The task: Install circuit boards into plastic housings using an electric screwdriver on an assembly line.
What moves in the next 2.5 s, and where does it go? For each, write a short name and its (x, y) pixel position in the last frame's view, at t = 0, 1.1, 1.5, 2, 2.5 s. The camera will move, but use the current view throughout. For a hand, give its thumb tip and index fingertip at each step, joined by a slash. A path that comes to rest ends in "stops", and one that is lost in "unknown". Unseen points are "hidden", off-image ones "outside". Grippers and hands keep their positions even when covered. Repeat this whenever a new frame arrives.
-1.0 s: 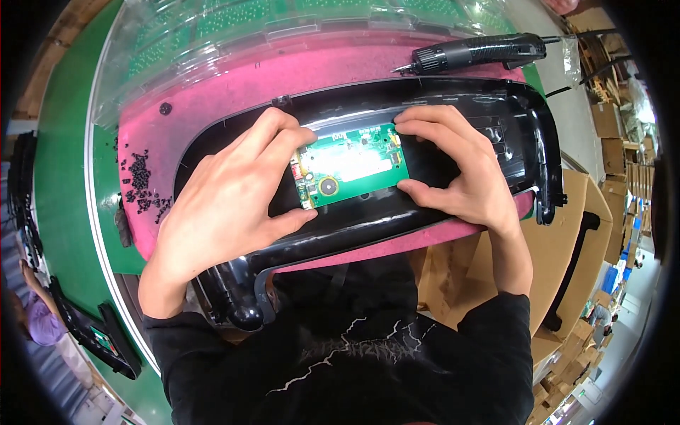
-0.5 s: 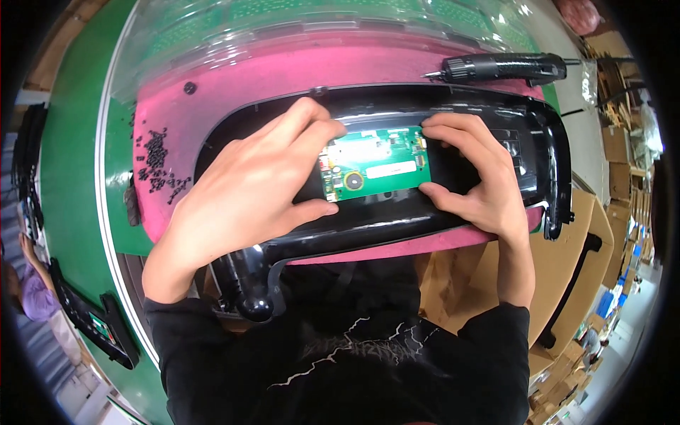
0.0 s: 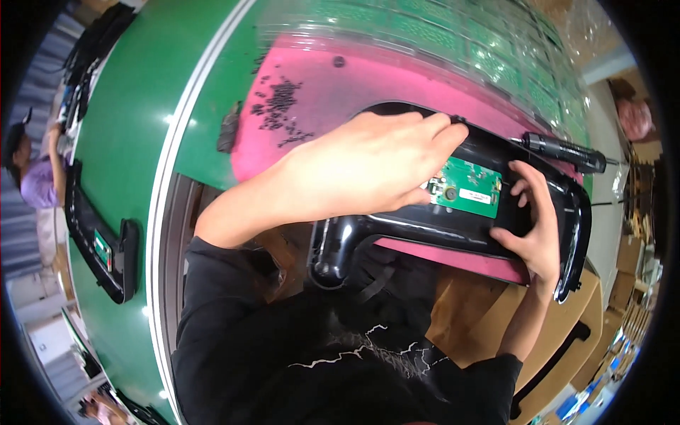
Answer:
green circuit board: (463, 186) (473, 168) stops
black electric screwdriver: (563, 152) (580, 112) (577, 146) (571, 180) (568, 173)
small black screws: hidden hidden (496, 129) (485, 158) (484, 154)
left hand: (411, 183)/(451, 130) (314, 99)/(320, 90) (497, 124)/(495, 121) (470, 162)/(469, 151) (477, 159)/(483, 146)
right hand: (496, 237)/(514, 165) (595, 89)/(579, 79) (629, 144)/(618, 117) (637, 219)/(632, 169) (628, 220)/(624, 158)

